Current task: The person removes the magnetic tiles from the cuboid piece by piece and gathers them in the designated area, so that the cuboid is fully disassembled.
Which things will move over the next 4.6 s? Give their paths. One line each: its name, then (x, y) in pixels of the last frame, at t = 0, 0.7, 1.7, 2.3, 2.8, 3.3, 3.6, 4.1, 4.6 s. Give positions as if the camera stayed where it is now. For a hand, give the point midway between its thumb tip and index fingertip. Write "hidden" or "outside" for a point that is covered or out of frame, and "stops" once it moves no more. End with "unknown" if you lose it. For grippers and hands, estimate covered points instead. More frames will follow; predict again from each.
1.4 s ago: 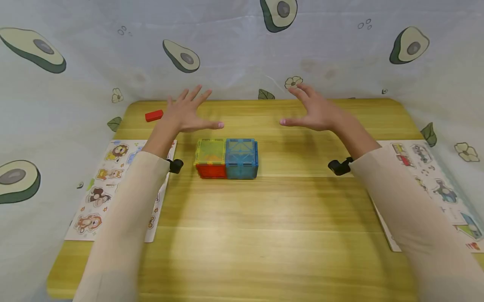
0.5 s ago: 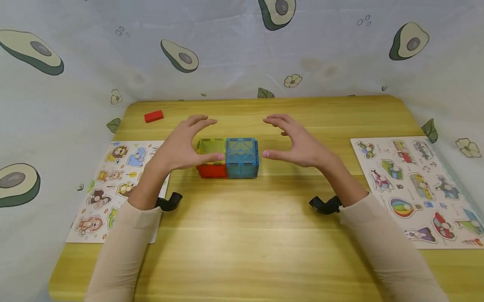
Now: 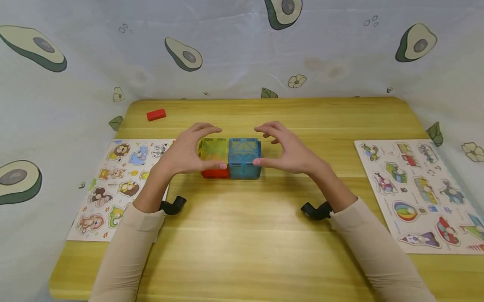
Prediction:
yellow and red magnetic tile cube: (215, 157) (215, 157) (222, 154) (225, 153) (226, 153) (226, 153) (224, 155) stops
light blue magnetic tile: (244, 151) (245, 151) (251, 149) (255, 147) (256, 147) (257, 145) (262, 138) (272, 119) (268, 115)
light blue magnetic tile: (245, 171) (245, 172) (252, 169) (256, 167) (256, 168) (256, 167) (251, 171) stops
right hand: (263, 145) (255, 150) (256, 149) (260, 148) (261, 148) (263, 145) (267, 138) (280, 119) (277, 115)

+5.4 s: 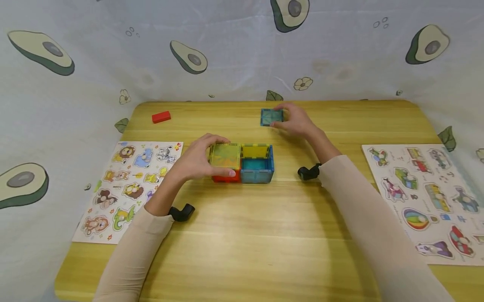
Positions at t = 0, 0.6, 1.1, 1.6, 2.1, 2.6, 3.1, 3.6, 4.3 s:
dark blue magnetic tile: (272, 160) (272, 160) (272, 160) (272, 160) (272, 160) (270, 161) (271, 160) (277, 154) (294, 135)
right hand: (282, 116) (288, 130) (286, 150) (281, 157) (278, 161) (278, 163) (280, 163) (286, 155) (301, 134)

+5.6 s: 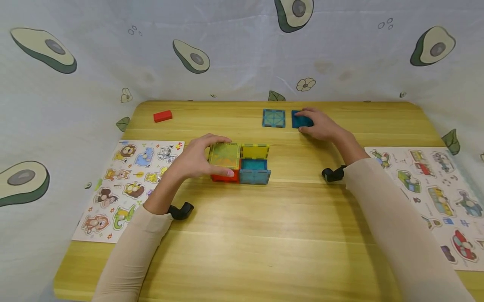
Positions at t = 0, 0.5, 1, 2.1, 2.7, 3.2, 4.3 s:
light blue magnetic tile: (255, 177) (255, 177) (255, 177) (255, 177) (255, 177) (255, 177) (282, 153)
right hand: (307, 120) (309, 119) (306, 132) (284, 162) (273, 169) (266, 175) (295, 147)

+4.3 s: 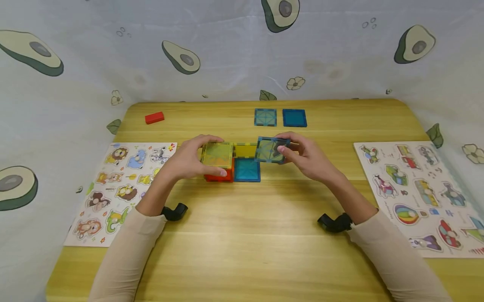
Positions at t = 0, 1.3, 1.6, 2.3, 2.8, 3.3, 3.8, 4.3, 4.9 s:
light blue magnetic tile: (272, 150) (325, 115) (326, 117) stops
right hand: (286, 145) (342, 107) (344, 111) (344, 108) (313, 120) (281, 139) (268, 144) stops

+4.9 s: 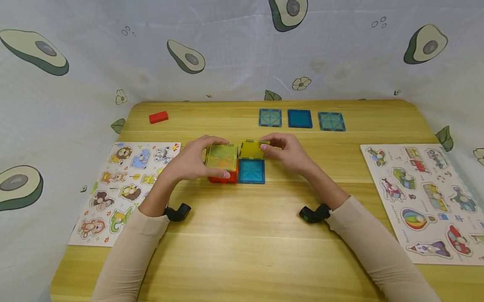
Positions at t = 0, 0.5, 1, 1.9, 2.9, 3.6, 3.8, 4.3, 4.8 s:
yellow magnetic tile: (253, 150) (266, 144) (272, 140) (270, 142) stops
right hand: (269, 145) (282, 138) (288, 132) (281, 142) (283, 142) (268, 165) (265, 168) (257, 175) (254, 178)

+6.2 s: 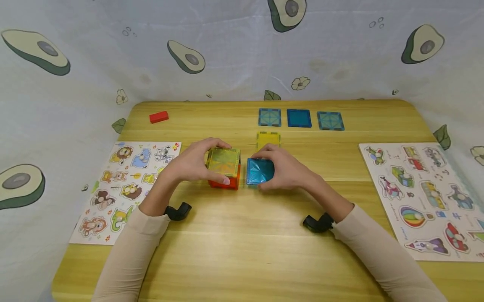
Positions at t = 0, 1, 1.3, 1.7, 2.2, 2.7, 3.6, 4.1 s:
dark blue magnetic tile: (260, 171) (295, 150) (300, 146) (303, 143) stops
right hand: (263, 173) (300, 151) (306, 147) (308, 144) (307, 142) (284, 148) (250, 160) (248, 160)

